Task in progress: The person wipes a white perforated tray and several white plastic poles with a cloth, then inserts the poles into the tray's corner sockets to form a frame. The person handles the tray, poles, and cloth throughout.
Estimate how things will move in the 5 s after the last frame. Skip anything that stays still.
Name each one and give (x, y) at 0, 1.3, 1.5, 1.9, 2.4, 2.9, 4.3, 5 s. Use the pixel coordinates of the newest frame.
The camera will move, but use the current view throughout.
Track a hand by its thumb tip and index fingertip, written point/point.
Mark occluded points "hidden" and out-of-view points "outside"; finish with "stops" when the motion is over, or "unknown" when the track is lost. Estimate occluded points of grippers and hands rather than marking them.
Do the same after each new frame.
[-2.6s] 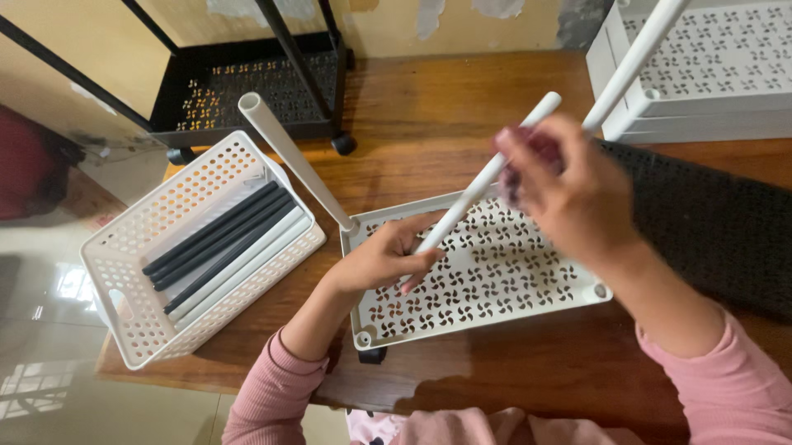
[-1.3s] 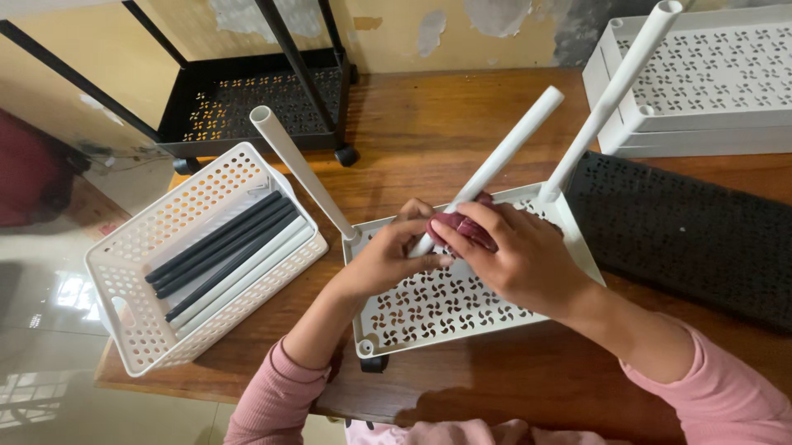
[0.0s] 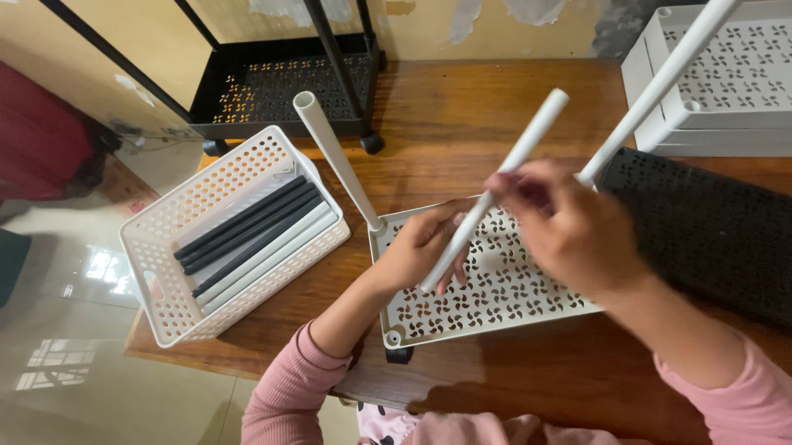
white plastic pole: (494, 190) (481, 178) (489, 186) (476, 182) (481, 190) (485, 196) (499, 185) (502, 192)
maroon striped cloth: (526, 194) (472, 253) (441, 282) (465, 248) (486, 220) (504, 203) (495, 220) (538, 187)
left hand: (457, 220)/(480, 210) (450, 206)/(472, 215) (454, 213)/(479, 213) (446, 214)/(467, 219) (450, 217)/(473, 217) (456, 216)/(473, 233) (469, 253)/(484, 210) (487, 253)/(486, 207)
right hand: (503, 203)/(487, 185) (453, 277)/(439, 254) (438, 295)/(432, 285) (456, 260)/(455, 241) (464, 236)/(454, 212) (487, 217)/(481, 190) (492, 219)/(478, 206) (533, 187)/(527, 165)

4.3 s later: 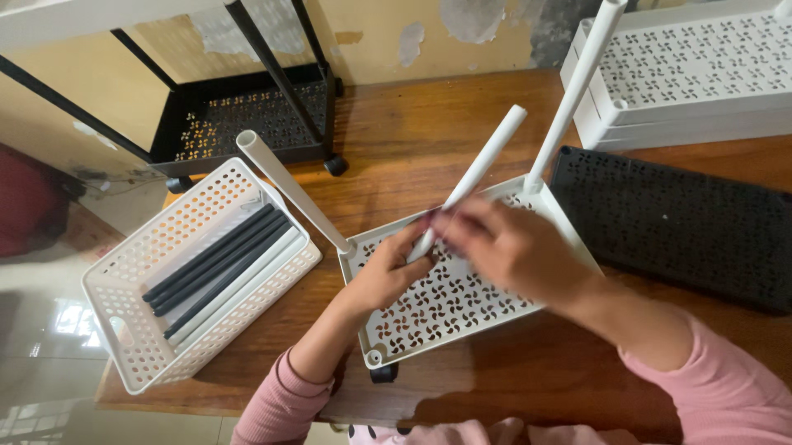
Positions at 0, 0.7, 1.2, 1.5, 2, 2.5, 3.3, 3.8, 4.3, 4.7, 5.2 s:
maroon striped cloth: (450, 229) (488, 195) (449, 230) (525, 164) (516, 169) (491, 203) (528, 170) (498, 194) (457, 234) (532, 171) (518, 182)
left hand: (436, 262)/(447, 220) (452, 260)/(448, 216) (445, 257)/(443, 234) (452, 261)/(446, 219) (439, 252)/(444, 211) (436, 257)/(442, 208) (434, 262)/(443, 214) (435, 259)/(442, 208) (433, 259)/(439, 227) (438, 265)/(447, 216) (431, 267)/(443, 222)
right hand: (448, 228)/(433, 217) (484, 195)/(476, 176) (447, 228)/(439, 217) (515, 163)/(517, 140) (512, 173)/(506, 146) (488, 202)/(481, 180) (519, 167)/(519, 141) (495, 199)/(489, 173) (457, 247)/(444, 222) (523, 171)/(519, 143) (507, 175)/(506, 148)

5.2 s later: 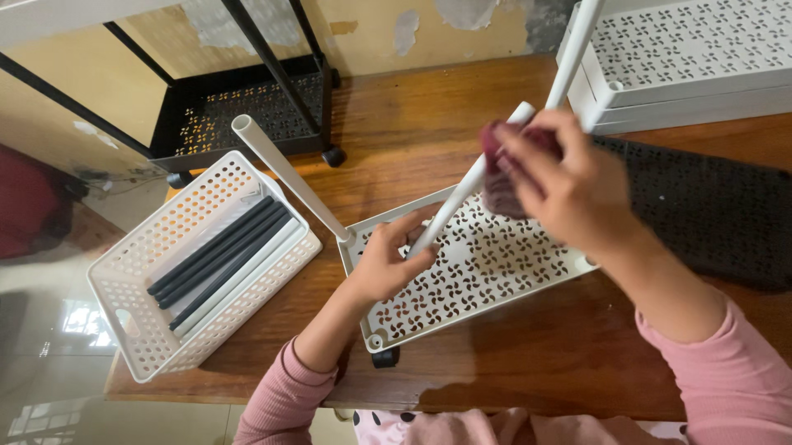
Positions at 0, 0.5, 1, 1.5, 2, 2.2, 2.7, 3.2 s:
white plastic pole: (459, 194) (447, 211) (445, 212) (481, 224) (502, 190) (519, 182) (579, 175) (649, 168)
maroon striped cloth: (512, 166) (466, 218) (446, 244) (569, 190) (682, 207) (674, 206) stops
left hand: (430, 255)/(441, 210) (437, 278)/(455, 228) (439, 282)/(446, 261) (449, 286)/(453, 278) (492, 251)/(508, 233) (559, 230)/(577, 217) (587, 231)/(612, 217) (622, 231)/(628, 216)
right hand: (502, 160)/(499, 132) (458, 218)/(448, 200) (444, 252)/(428, 232) (559, 195)/(561, 174) (706, 189)/(731, 172) (694, 190)/(721, 168) (683, 194)/(710, 172) (677, 195)/(701, 173)

